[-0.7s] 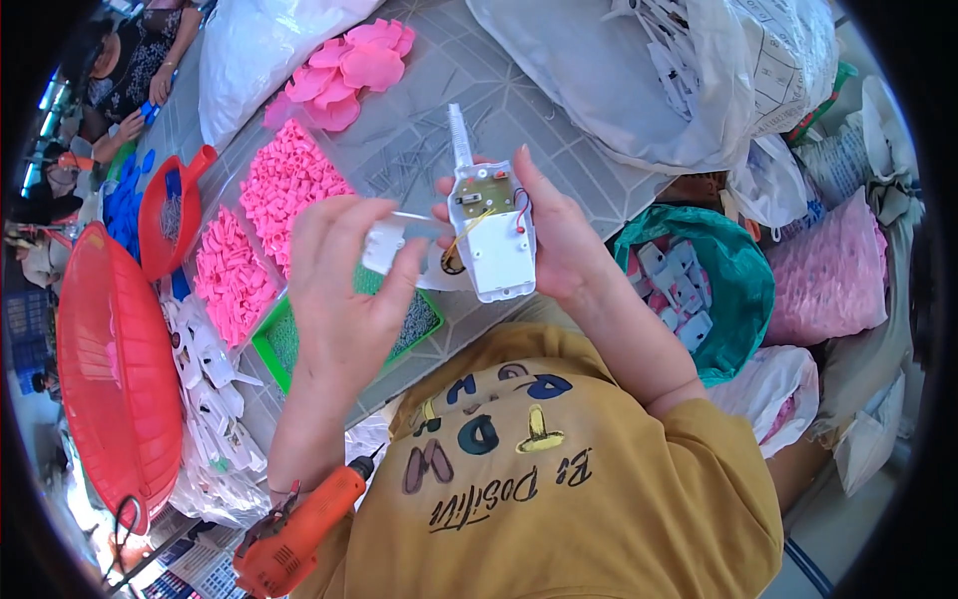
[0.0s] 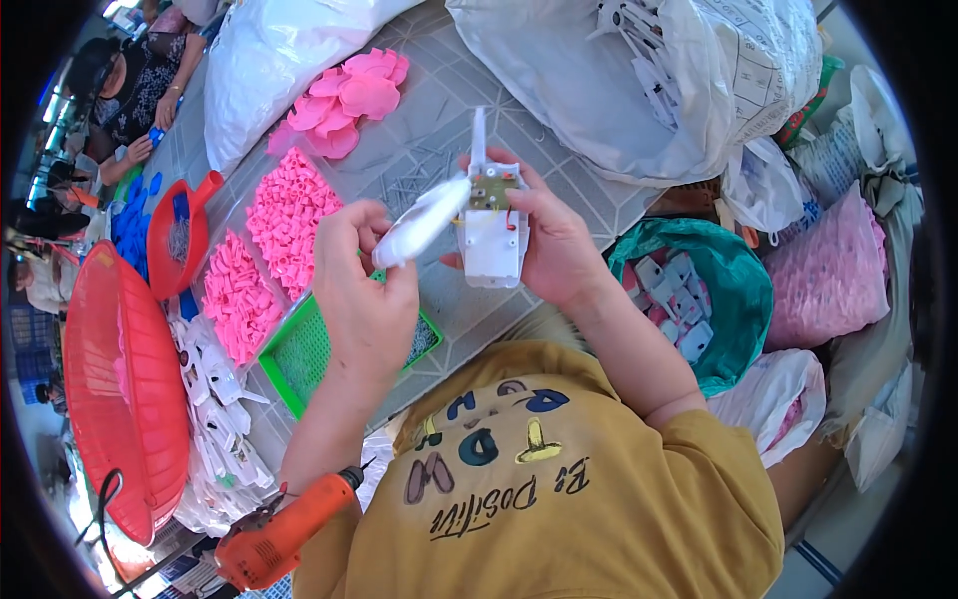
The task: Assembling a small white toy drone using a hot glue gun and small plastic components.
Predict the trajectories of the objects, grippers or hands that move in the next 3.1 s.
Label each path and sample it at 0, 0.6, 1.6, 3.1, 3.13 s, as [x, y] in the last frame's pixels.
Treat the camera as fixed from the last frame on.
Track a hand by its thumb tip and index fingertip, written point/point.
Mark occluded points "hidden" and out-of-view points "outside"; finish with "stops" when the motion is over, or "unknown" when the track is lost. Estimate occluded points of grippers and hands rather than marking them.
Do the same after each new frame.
white toy shell with circuit board: [493, 222] [491, 221] [465, 211] [457, 222] [456, 222]
white toy cover with speaker: [421, 222] [438, 283] [410, 223] stops
left hand: [394, 245]/[378, 215] [416, 252]/[425, 238] [425, 246]/[397, 203] [446, 249]/[403, 205] [445, 250]/[401, 205]
right hand: [514, 191]/[484, 154] [509, 193]/[470, 175] [456, 236]/[454, 180] [459, 277]/[446, 181] [459, 277]/[446, 182]

